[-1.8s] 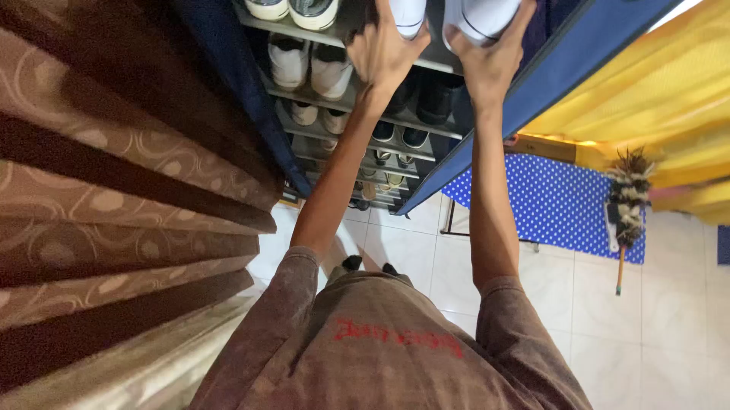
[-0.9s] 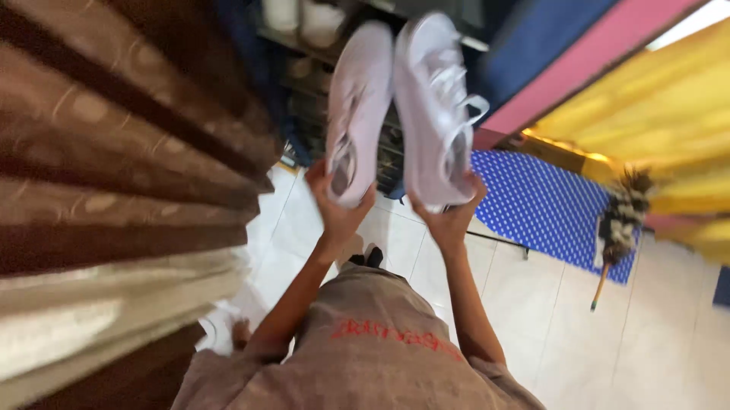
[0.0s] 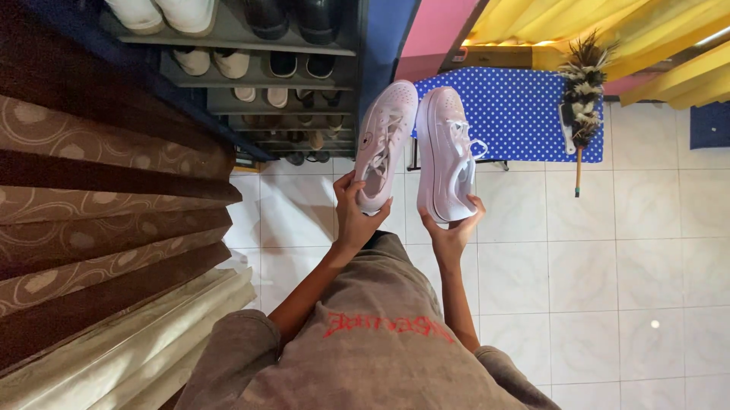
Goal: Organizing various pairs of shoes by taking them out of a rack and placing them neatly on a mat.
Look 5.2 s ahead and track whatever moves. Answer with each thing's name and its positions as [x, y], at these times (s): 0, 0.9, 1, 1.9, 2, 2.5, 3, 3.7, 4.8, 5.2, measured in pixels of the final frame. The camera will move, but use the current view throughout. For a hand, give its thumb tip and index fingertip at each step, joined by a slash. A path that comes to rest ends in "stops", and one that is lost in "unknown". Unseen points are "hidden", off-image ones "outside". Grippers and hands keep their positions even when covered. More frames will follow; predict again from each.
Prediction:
white lace-up canvas shoe: [384, 145] [426, 109] [425, 107] [430, 103] [430, 104] [432, 108] [432, 110] [404, 124] stops
white lace-up canvas shoe: [446, 153] [460, 109] [456, 107] [457, 102] [458, 104] [459, 107] [459, 110] [426, 120] stops
left hand: [389, 201]/[363, 178] [434, 144]/[418, 127] [432, 141]/[418, 124] [439, 136]/[424, 118] [439, 138]/[424, 118] [439, 145]/[420, 122] [437, 152]/[420, 132] [387, 176]/[383, 173] [111, 15]/[109, 9] outside
right hand: [422, 211]/[468, 193] [444, 145]/[469, 129] [441, 141]/[466, 126] [440, 134]/[463, 122] [441, 135]/[461, 124] [442, 140]/[467, 120] [445, 145]/[469, 127] [419, 181]/[431, 167] outside outside

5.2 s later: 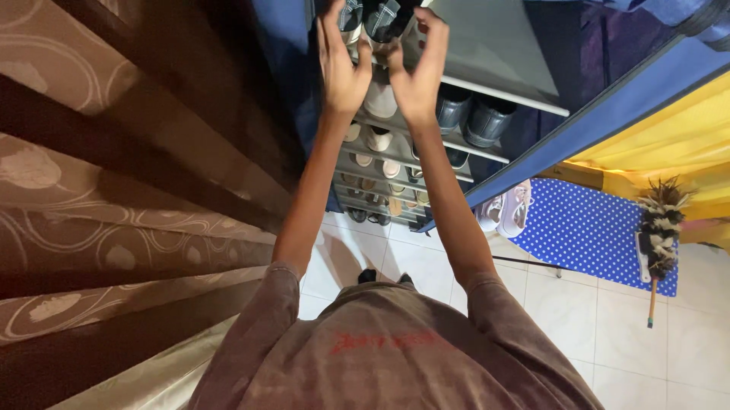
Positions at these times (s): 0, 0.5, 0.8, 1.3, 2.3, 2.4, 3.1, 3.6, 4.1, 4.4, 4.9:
dark canvas sneaker with white toe cap: [349, 20] [353, 5] outside [381, 7] [381, 21] [382, 22] [433, 143] [512, 288] [615, 343] [638, 330] [644, 277]
dark canvas sneaker with white toe cap: [388, 19] [391, 13] [405, 12] [429, 15] [452, 36] [454, 38] [530, 160] [631, 318] [725, 394] outside [721, 301]
left hand: [361, 38]/[341, 1] [367, 3]/outside [383, 1]/[357, 5] [402, 11]/outside [399, 22]/[371, 17] [399, 29]/[359, 3] [433, 185]/[389, 154] [493, 324]/[449, 294] [564, 362]/[541, 330] [592, 342]/[566, 311] [603, 296]/[579, 273]
right hand: [395, 45]/[418, 10] [364, 35]/outside [379, 39]/outside [404, 21]/[433, 4] [438, 33]/[448, 18] [442, 41]/[454, 25] [477, 198]/[500, 191] [546, 334]/[564, 314] [618, 390]/[634, 385] [633, 369]/[652, 369] [626, 309]/[641, 310]

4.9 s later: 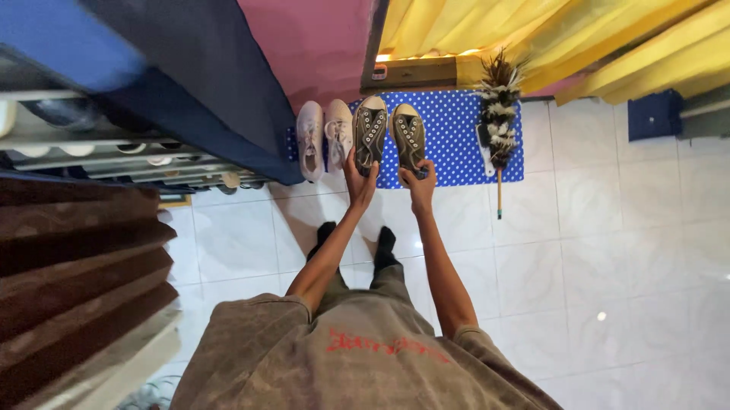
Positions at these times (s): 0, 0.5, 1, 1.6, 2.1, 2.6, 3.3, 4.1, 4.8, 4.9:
dark canvas sneaker with white toe cap: [368, 134] [391, 122] [391, 116] [389, 114] [387, 100] stops
dark canvas sneaker with white toe cap: [409, 140] [423, 120] [421, 113] [419, 113] [414, 100] stops
left hand: [377, 163]/[352, 145] [399, 144]/[374, 131] [402, 141]/[378, 128] [398, 145]/[375, 127] [404, 155]/[391, 134] [352, 151]/[353, 144] [260, 170]/[268, 164] [26, 91]/[21, 77] outside outside
right hand: [402, 169]/[416, 165] [416, 144]/[429, 140] [411, 142]/[423, 138] [406, 145]/[417, 141] [396, 145]/[408, 127] [368, 133]/[372, 118] [276, 140]/[272, 129] [35, 67]/[15, 30] outside outside

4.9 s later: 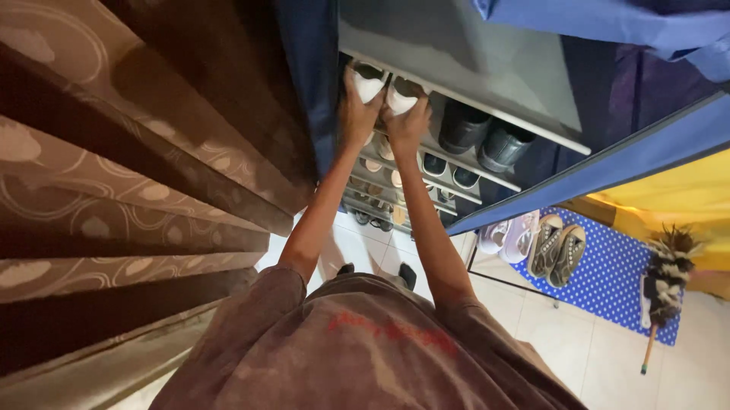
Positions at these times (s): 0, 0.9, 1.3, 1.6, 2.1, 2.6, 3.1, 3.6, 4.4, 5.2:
off-white strap sneaker: [367, 82] [377, 78] [376, 79] [384, 79] [382, 87] [358, 124] [408, 235] [519, 314] [604, 309] [545, 264]
off-white strap sneaker: [403, 95] [416, 96] [423, 99] [418, 96] [416, 106] [405, 140] [455, 241] [560, 340] [633, 335] [577, 279]
left hand: [384, 90]/[348, 60] [395, 88]/[355, 68] [391, 91]/[363, 74] [398, 96]/[369, 64] [396, 111]/[364, 66] [378, 169]/[343, 138] [433, 283]/[396, 261] [525, 369]/[505, 332] [604, 358]/[595, 321] [552, 293]/[539, 271]
right hand: [384, 105]/[416, 87] [391, 105]/[438, 91] [400, 103]/[429, 96] [394, 102]/[434, 82] [397, 114]/[432, 96] [381, 181]/[414, 160] [434, 298]/[466, 275] [529, 384]/[561, 375] [609, 364]/[637, 366] [564, 305]/[580, 302]

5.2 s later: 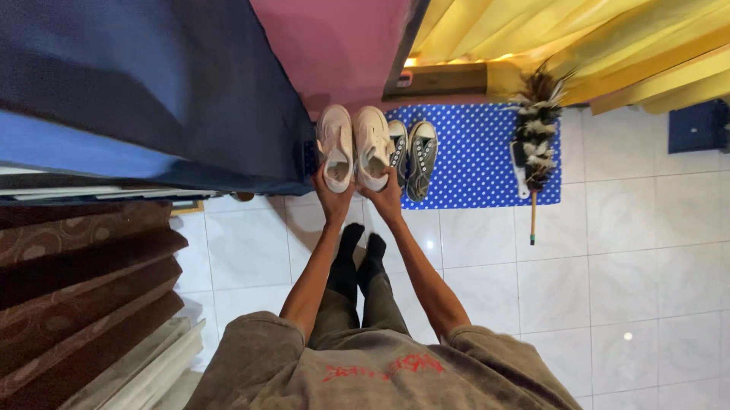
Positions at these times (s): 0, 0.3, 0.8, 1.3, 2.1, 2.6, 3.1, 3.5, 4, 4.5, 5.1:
off-white strap sneaker: [335, 148] [337, 143] [339, 139] [337, 142] [335, 152] [326, 156] [333, 159] [336, 162] [335, 162] [326, 163] [318, 161]
left hand: [352, 177]/[325, 161] [357, 174]/[328, 158] [358, 169]/[327, 153] [355, 171]/[319, 153] [352, 184]/[315, 166] [345, 186]/[324, 179] [350, 195]/[335, 183] [350, 200]/[324, 178] [353, 203]/[325, 176] [348, 205]/[314, 179] [336, 189]/[311, 177]
right hand: [358, 187]/[380, 173] [358, 180]/[380, 164] [360, 177]/[377, 156] [369, 178]/[400, 145] [366, 186]/[384, 164] [368, 182]/[377, 178] [374, 187]/[382, 185] [366, 190]/[374, 184] [360, 197]/[385, 172] stops

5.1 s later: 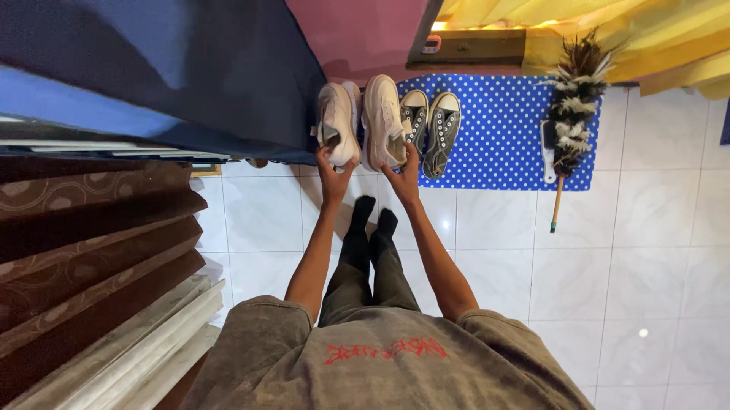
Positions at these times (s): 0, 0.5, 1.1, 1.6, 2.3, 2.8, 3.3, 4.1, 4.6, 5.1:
off-white strap sneaker: [338, 126] [342, 124] [350, 125] [347, 130] [352, 130] [339, 133] [335, 136] [345, 130] [331, 134] [344, 127]
left hand: [356, 158]/[330, 144] [355, 159]/[341, 149] [366, 166]/[352, 145] [360, 168]/[346, 150] [366, 175]/[355, 155] [346, 168]/[334, 158] [344, 169]/[326, 150] [358, 164]/[349, 151] [349, 163]/[328, 145] [350, 174]/[347, 168]
right hand: [381, 164]/[406, 139] [383, 163]/[407, 139] [386, 162]/[394, 154] [376, 169]/[386, 151] [384, 167]/[398, 152] [375, 169]/[383, 160] [373, 173]/[390, 155] stops

